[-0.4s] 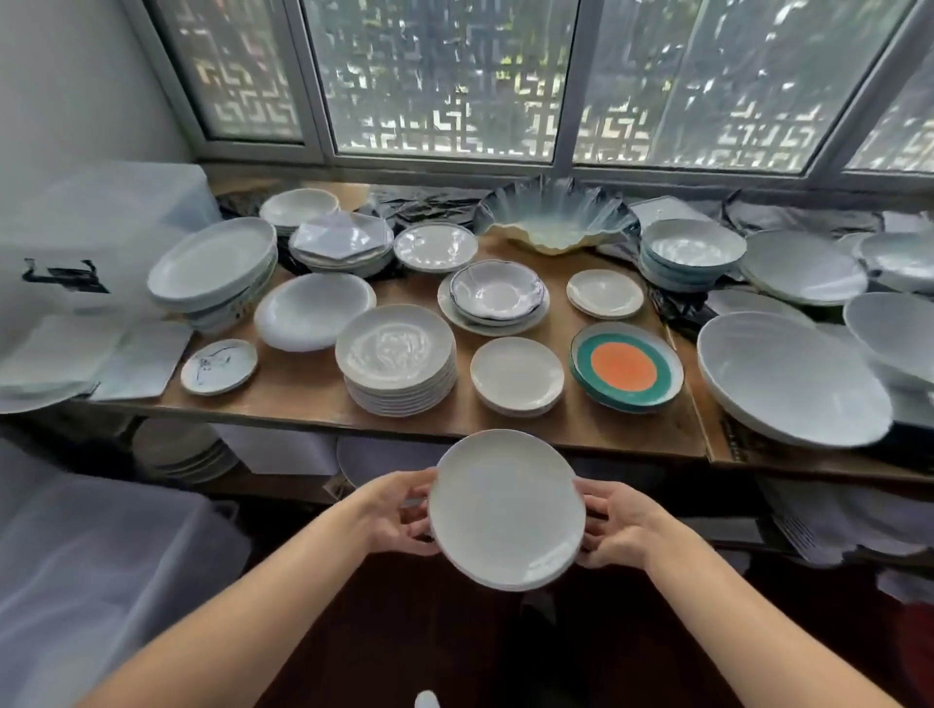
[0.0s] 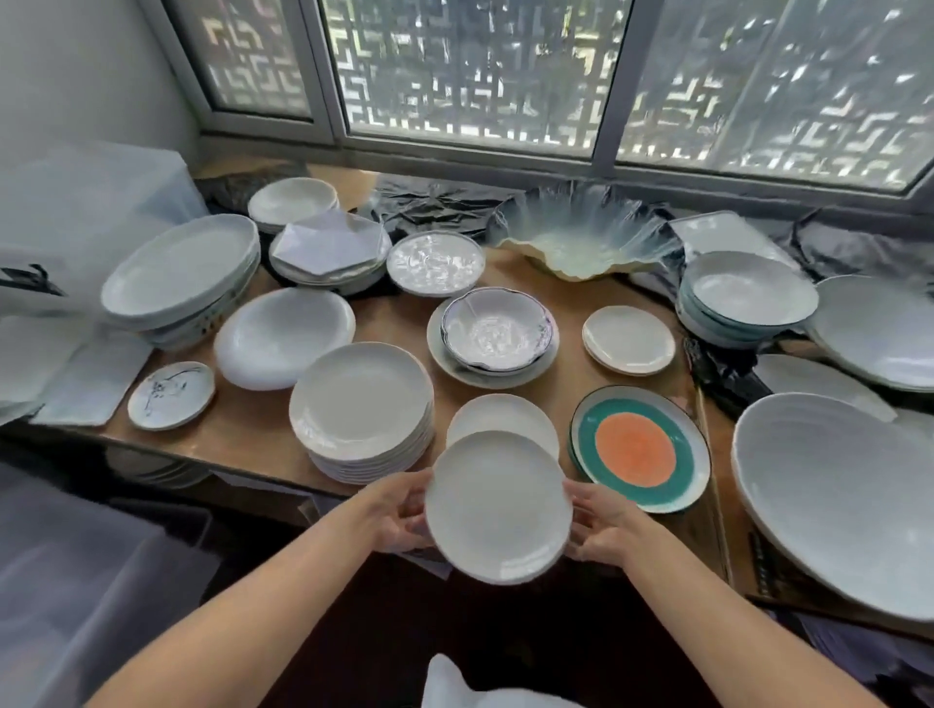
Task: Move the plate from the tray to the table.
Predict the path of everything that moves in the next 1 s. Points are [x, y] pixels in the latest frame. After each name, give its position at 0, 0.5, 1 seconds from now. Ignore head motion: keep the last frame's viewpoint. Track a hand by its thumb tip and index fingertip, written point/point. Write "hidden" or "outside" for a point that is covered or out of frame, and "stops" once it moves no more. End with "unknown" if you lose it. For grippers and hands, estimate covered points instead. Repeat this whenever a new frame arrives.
round white plate: [499, 507] [502, 451] [504, 433]
left hand: [446, 478]/[445, 493] [453, 430]/[454, 439] [460, 406]/[462, 414]
right hand: [549, 486]/[551, 502] [548, 439]/[546, 447] [556, 433]/[550, 437]

